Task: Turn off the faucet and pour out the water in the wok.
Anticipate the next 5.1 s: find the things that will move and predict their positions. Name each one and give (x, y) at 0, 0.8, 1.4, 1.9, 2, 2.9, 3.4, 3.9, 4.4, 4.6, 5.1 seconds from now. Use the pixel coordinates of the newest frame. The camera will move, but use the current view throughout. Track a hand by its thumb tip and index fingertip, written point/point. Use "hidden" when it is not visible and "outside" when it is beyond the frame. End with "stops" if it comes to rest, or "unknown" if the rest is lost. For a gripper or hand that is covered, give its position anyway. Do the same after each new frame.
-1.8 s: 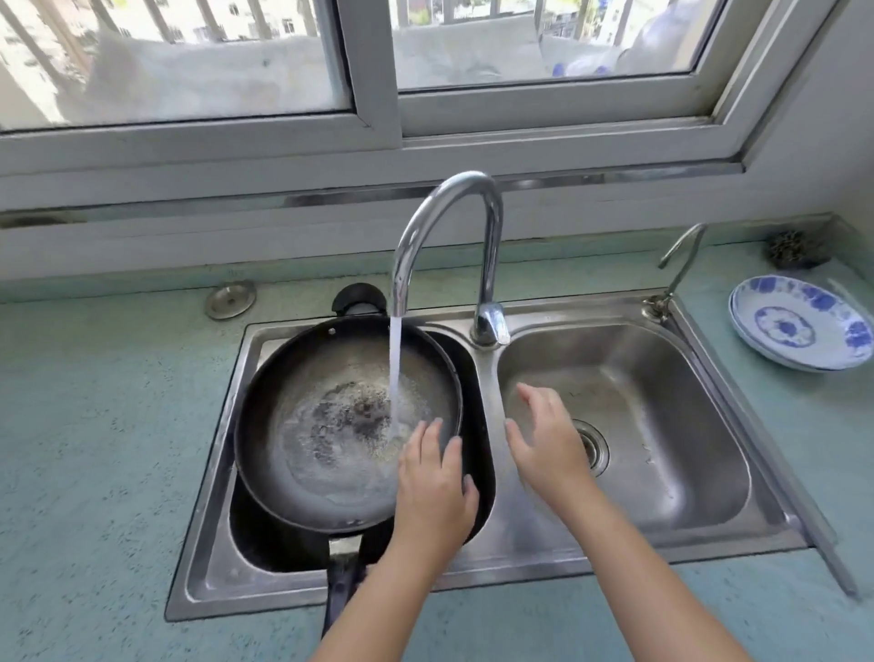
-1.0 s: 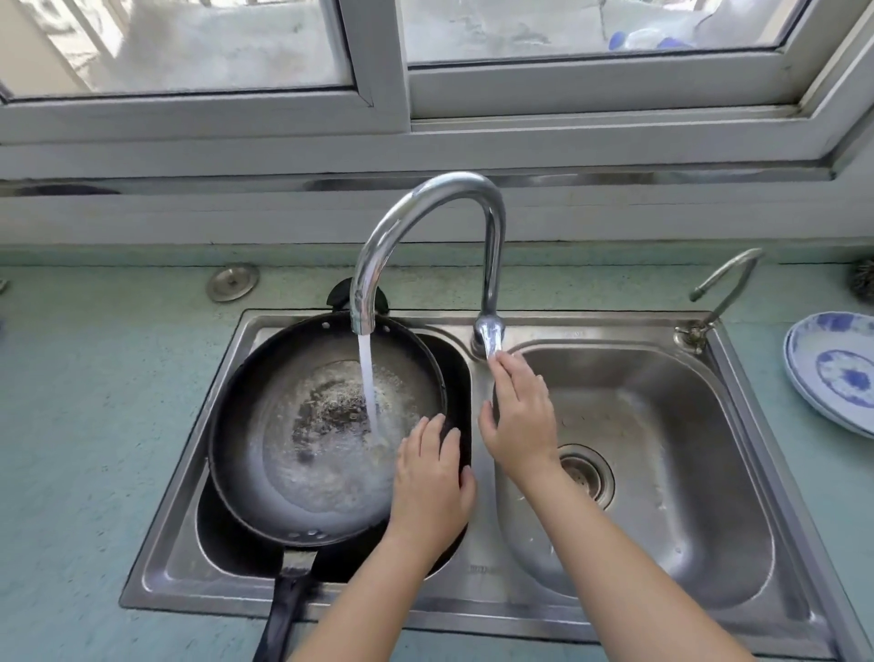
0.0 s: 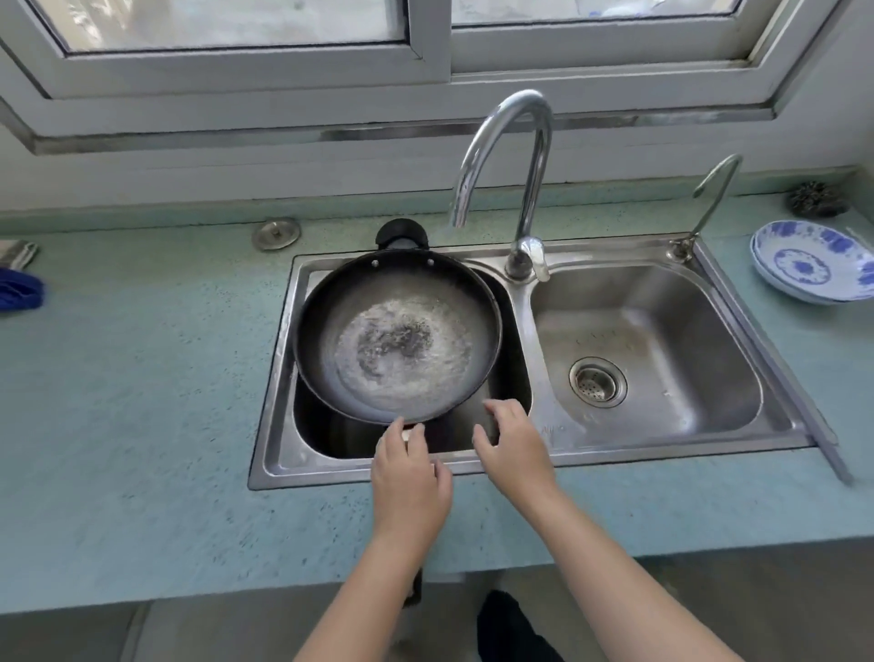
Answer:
black wok with long handle: (397, 337) (397, 339) (393, 333) (379, 321) (376, 317) (319, 293) (319, 298) (321, 282) (328, 278) (335, 277) (341, 269)
left hand: (437, 484)/(421, 446) (420, 510)/(417, 502) (411, 502)/(417, 494) (390, 490)/(392, 479) (378, 490)/(381, 478) (307, 465)/(272, 474) (328, 501)/(317, 498) (320, 499)/(326, 490) (314, 489)/(315, 487) (316, 487)/(311, 486) (309, 481)/(300, 479)
right hand: (477, 422)/(481, 398) (406, 488)/(406, 485) (374, 478)/(402, 482) (353, 468)/(391, 477) (338, 466)/(371, 477) (277, 445)/(283, 457) (281, 450)/(289, 461) (282, 435)/(301, 438) (283, 427)/(292, 430) (288, 426)/(288, 423) (289, 417)/(278, 412)

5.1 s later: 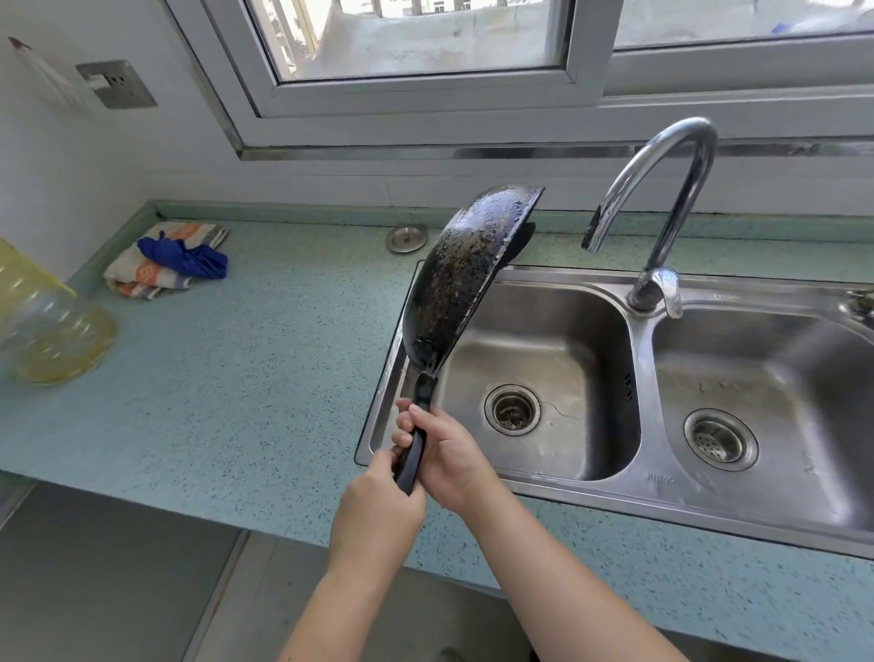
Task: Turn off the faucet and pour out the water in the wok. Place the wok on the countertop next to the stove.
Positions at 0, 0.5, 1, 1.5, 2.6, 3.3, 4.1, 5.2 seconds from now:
black wok with long handle: (464, 280) (465, 280) (463, 282) (462, 285) (449, 328) (463, 334) (498, 340) (288, 482)
left hand: (414, 469)/(408, 465) (422, 471)/(414, 469) (422, 473)/(416, 470) (426, 477)/(420, 465) (449, 495)/(431, 492) (478, 515)/(457, 489) (529, 520)/(502, 514) outside
right hand: (405, 407)/(396, 401) (409, 411)/(401, 407) (409, 414)/(402, 409) (410, 416)/(403, 411) (411, 442)/(416, 451) (442, 459)/(443, 463) (476, 480)/(478, 469) outside

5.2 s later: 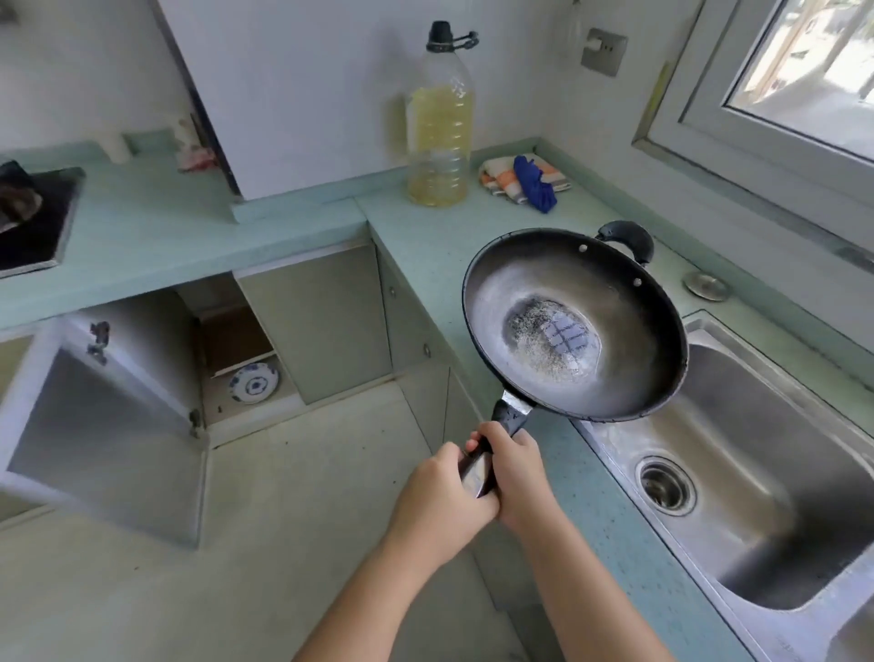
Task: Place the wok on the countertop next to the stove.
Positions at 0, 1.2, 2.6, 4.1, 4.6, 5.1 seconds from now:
black wok with long handle: (575, 325) outside outside outside outside outside
left hand: (498, 487)/(473, 475) outside outside outside outside outside
right hand: (476, 434)/(479, 431) outside outside outside outside outside

